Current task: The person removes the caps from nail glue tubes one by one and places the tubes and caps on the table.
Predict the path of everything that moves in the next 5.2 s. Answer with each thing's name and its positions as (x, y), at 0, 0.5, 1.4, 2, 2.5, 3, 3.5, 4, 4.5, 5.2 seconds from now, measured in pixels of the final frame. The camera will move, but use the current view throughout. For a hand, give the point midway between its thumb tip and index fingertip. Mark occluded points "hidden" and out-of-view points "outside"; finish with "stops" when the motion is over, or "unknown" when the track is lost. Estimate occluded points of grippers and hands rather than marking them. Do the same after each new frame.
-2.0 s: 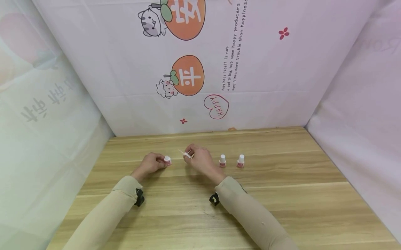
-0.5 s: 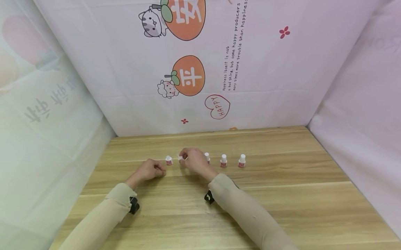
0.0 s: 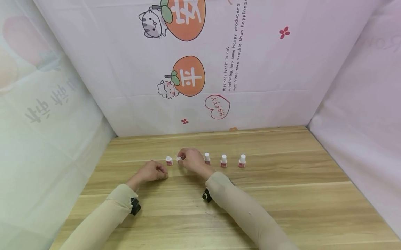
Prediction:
left hand: (170, 176) (172, 179) (174, 180) (176, 180) (177, 180) (177, 180) (179, 180) (181, 180) (183, 179) (187, 181)
right hand: (182, 160) (181, 160) (181, 160) (184, 161) (186, 162) (186, 164) (187, 165) (188, 166) (190, 167) (194, 168)

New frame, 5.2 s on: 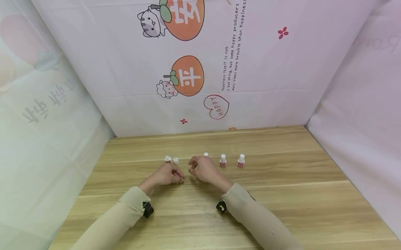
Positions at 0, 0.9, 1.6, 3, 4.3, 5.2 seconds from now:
pink-labelled nail glue bottle: (206, 155) (206, 155) hidden (206, 159) (201, 164) (198, 167)
left hand: (186, 180) (189, 180) (191, 179) (196, 176) (199, 175) (199, 174)
right hand: (193, 168) (200, 166) (205, 162) (209, 155) (205, 161) (201, 163)

